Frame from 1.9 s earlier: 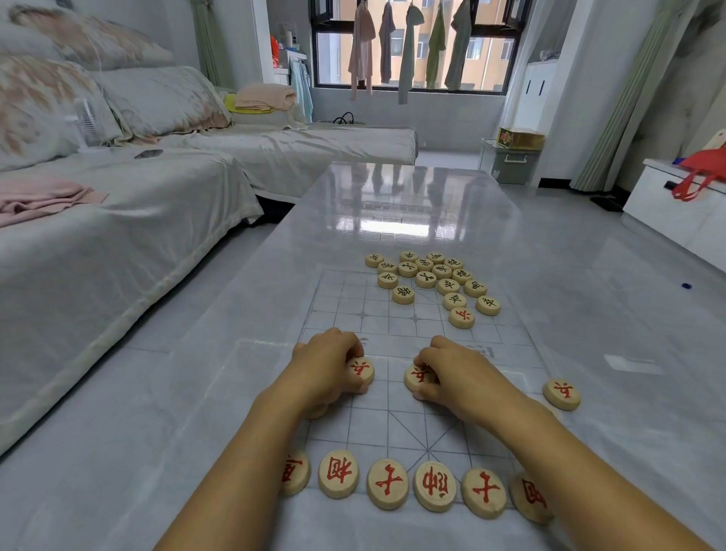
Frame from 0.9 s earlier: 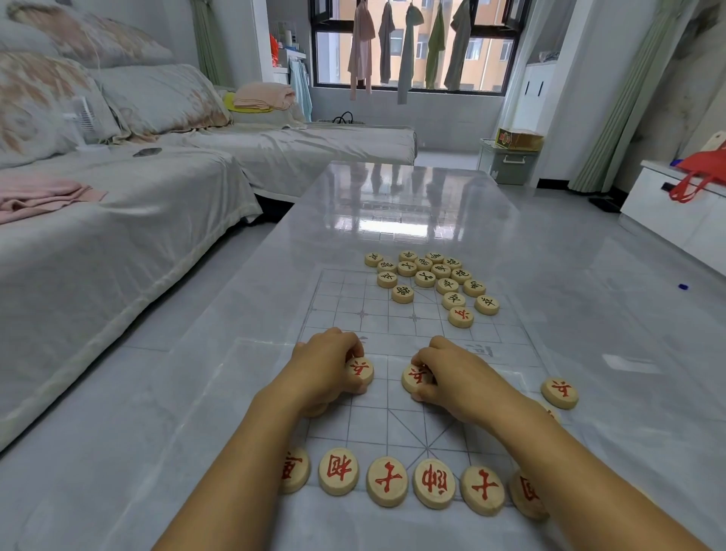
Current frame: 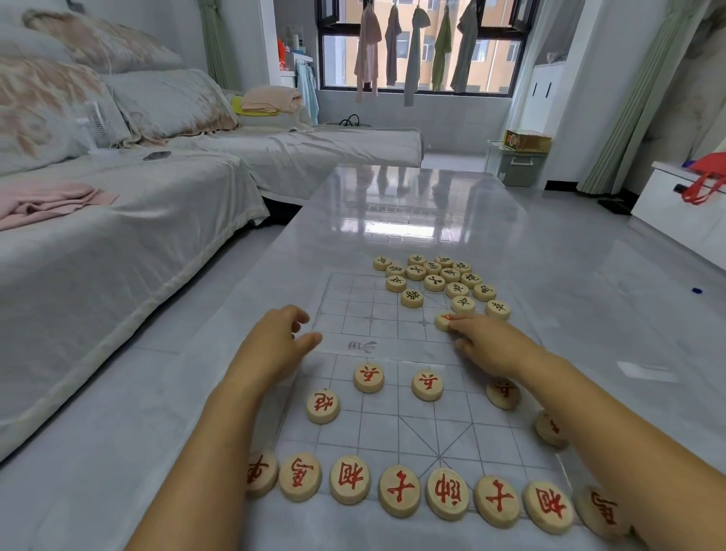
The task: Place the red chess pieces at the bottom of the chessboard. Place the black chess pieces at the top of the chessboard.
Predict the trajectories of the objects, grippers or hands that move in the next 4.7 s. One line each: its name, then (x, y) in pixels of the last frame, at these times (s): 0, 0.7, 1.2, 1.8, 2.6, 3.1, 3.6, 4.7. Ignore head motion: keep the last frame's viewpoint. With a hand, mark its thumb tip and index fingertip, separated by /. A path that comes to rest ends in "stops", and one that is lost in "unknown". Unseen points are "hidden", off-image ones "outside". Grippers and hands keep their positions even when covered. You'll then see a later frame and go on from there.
red soldier chess piece: (446, 322) (297, 364) (295, 371) stops
left hand: (321, 329)/(309, 311) (296, 376)/(302, 339) (300, 381)/(301, 353) (302, 376)/(303, 355) (303, 380)/(300, 353) (302, 382)/(295, 351) (302, 362)/(282, 335) (434, 276)/(426, 257)
right hand: (456, 335)/(441, 318) (329, 352)/(303, 342) (523, 373)/(515, 357) (581, 391)/(573, 373) (569, 405)/(571, 368) (570, 413)/(572, 373) (610, 363)/(582, 375) (575, 363)/(572, 379)

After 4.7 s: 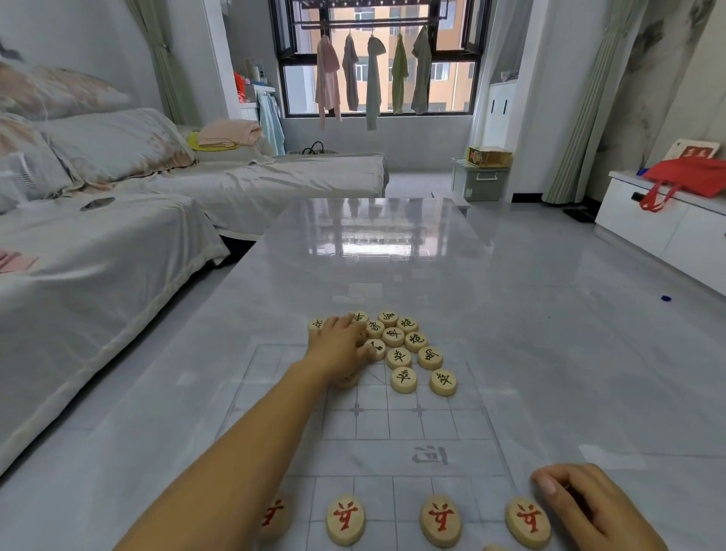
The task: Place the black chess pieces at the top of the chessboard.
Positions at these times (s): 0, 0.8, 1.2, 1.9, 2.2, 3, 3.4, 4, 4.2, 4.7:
black advisor chess piece: (332, 369) (332, 369) (332, 369) (333, 401) (322, 414) stops
black advisor chess piece: (375, 349) (365, 394) (358, 427) stops
black elephant chess piece: (330, 337) (330, 337) (330, 337) (320, 367) (314, 383) (316, 389) stops
black soldier chess piece: (316, 326) (316, 326) (316, 326) (316, 348) (313, 352) (304, 363) (307, 368) (302, 373) (302, 373) (296, 378)
black soldier chess piece: (326, 357) (326, 357) (324, 359) (306, 389) (297, 404) (299, 404) (293, 399) (282, 408) stops
black soldier chess piece: (404, 379) (412, 430) (413, 446) stops
black soldier chess piece: (442, 382) (459, 400) (460, 402) (424, 394) (424, 396) (447, 400) (459, 402) stops
black chariot chess piece: (358, 318) (356, 353) (351, 365) (347, 379) (341, 396) stops
black horse chess piece: (388, 318) (387, 354) (387, 367) stops
black horse chess piece: (430, 358) (433, 412) (435, 421) stops
black cannon chess piece: (407, 324) (408, 364) (413, 373) stops
black cannon chess piece: (415, 341) (421, 386) (425, 395) stops
left hand: (373, 343)/(365, 318) (431, 393)/(425, 357) (322, 348)/(324, 321) (347, 367)/(355, 360) (308, 367)/(322, 340) (298, 376)/(309, 338) (307, 371)/(316, 347) (284, 356)/(294, 361) (272, 358)/(289, 357) (283, 380)/(310, 366)
right hand: (523, 475)/(523, 490) (568, 496)/(534, 445) (501, 419)/(492, 413) (425, 380)/(414, 354) (421, 379)/(415, 354) (392, 360)/(383, 358) (447, 366)/(438, 365) stops

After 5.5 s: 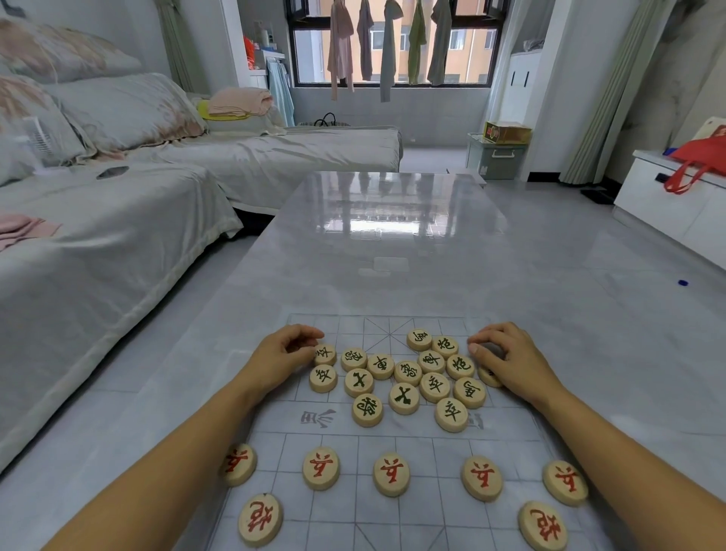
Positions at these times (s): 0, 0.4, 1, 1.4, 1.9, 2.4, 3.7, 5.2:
black general chess piece: (366, 409) (366, 409) (366, 409) (366, 409) (399, 322) (391, 317) stops
black cannon chess piece: (445, 345) (445, 345) (445, 345) hidden hidden hidden hidden (453, 361)
right hand: (470, 345)/(465, 343) (467, 347)/(465, 342) (478, 341)/(466, 341) (415, 364)/(416, 350) (393, 331)/(394, 307) (383, 323)/(399, 303) (382, 318)/(392, 302) (436, 340)/(427, 339)

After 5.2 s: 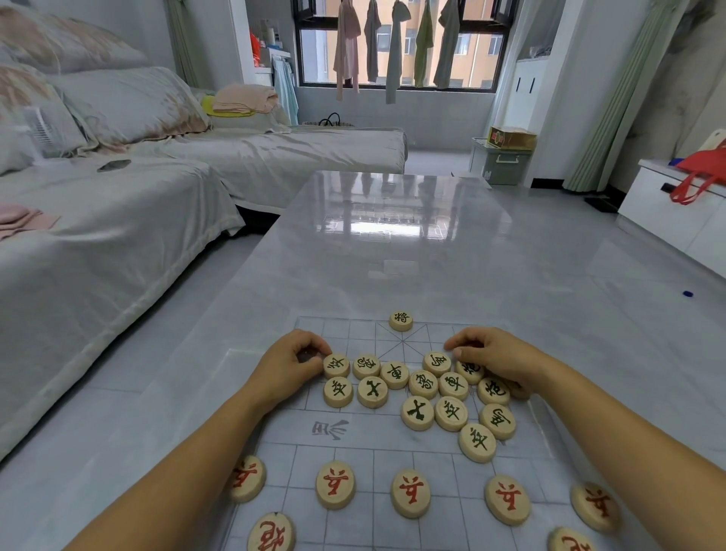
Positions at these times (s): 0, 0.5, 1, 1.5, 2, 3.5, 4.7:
black advisor chess piece: (372, 391) (372, 391) (372, 391) (372, 391) (372, 391) (367, 322) (370, 318)
black advisor chess piece: (417, 412) (417, 412) (417, 412) (417, 412) (417, 412) (434, 326) (428, 321)
black soldier chess piece: hidden hidden (519, 383) (517, 386) (531, 394) hidden hidden
left hand: (323, 359)/(332, 354) (344, 361)/(346, 350) (343, 365)/(332, 354) (337, 362)/(336, 358) (368, 368)/(371, 337) (382, 327)/(358, 312) (378, 320)/(369, 306)
right hand: (453, 349)/(442, 347) (448, 347)/(438, 347) (470, 337)/(462, 334) (504, 374)/(493, 370) (517, 368)/(515, 386) (430, 330)/(430, 310) (422, 326)/(429, 309)

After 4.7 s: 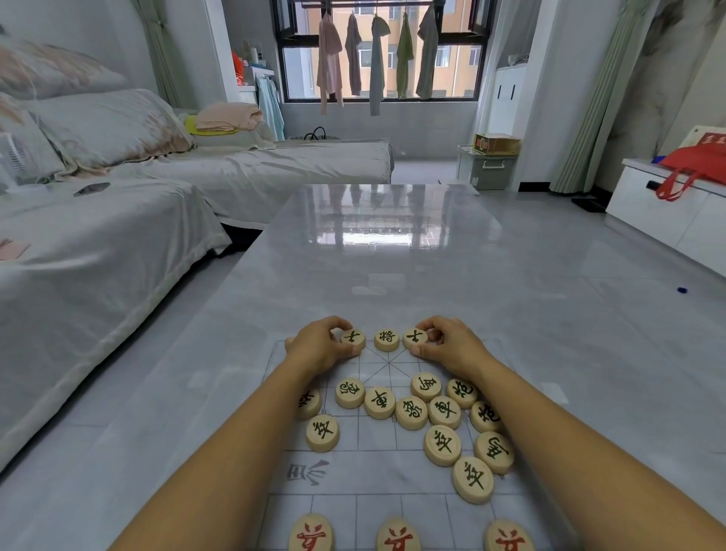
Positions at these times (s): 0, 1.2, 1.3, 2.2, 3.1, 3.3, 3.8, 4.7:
black elephant chess piece: (349, 392) (349, 392) (349, 392) (350, 391) (334, 419) (332, 417) (324, 395) (328, 407)
black elephant chess piece: (411, 411) (411, 411) (411, 411) (411, 411) (411, 411) (411, 411) (411, 411) (463, 348)
left hand: (361, 341)/(352, 326) (363, 341)/(355, 323) (364, 340)/(354, 322) (351, 410)/(355, 376) (350, 441)/(345, 401) (345, 435)/(343, 407) (337, 401)/(332, 388) (342, 411)/(333, 391)
right hand: (409, 345)/(416, 325) (409, 343)/(415, 323) (408, 342)/(415, 322) (435, 332)/(428, 320) (501, 376)/(480, 370) (512, 372)/(491, 359) (529, 396)/(513, 384) (453, 349)/(463, 345)

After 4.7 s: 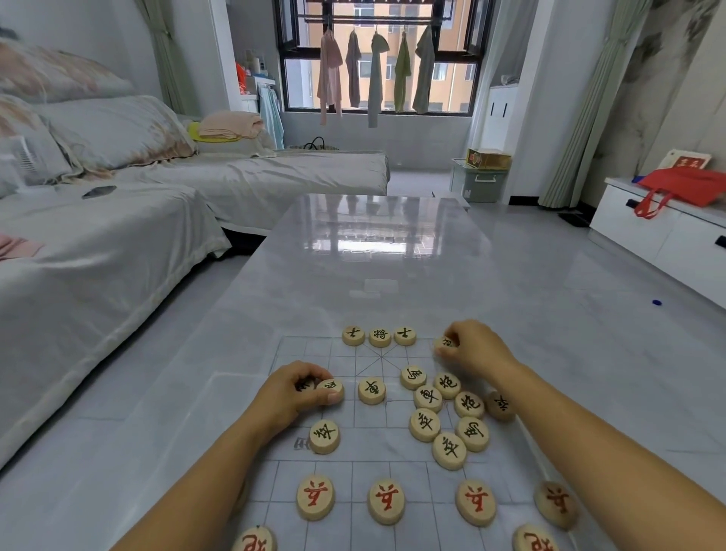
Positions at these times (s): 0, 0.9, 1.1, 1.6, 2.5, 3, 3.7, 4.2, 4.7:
black elephant chess piece: (329, 391) (330, 386) (314, 340) (330, 334) stops
black elephant chess piece: (447, 344) (431, 335) stops
left hand: (341, 394)/(333, 378) (338, 396)/(334, 375) (319, 344)/(312, 328) (339, 331)/(325, 320) (308, 377)/(312, 365) (311, 404)/(309, 378) (320, 410)/(305, 378) (318, 398)/(323, 363) (315, 395)/(316, 371)
right hand: (437, 345)/(446, 341) (423, 340)/(435, 331) (423, 340)/(435, 331) (423, 338)/(433, 329) (424, 341)/(435, 326) (433, 336)/(438, 326) (455, 327)/(451, 319) (504, 357)/(496, 362) (496, 379)/(487, 385)

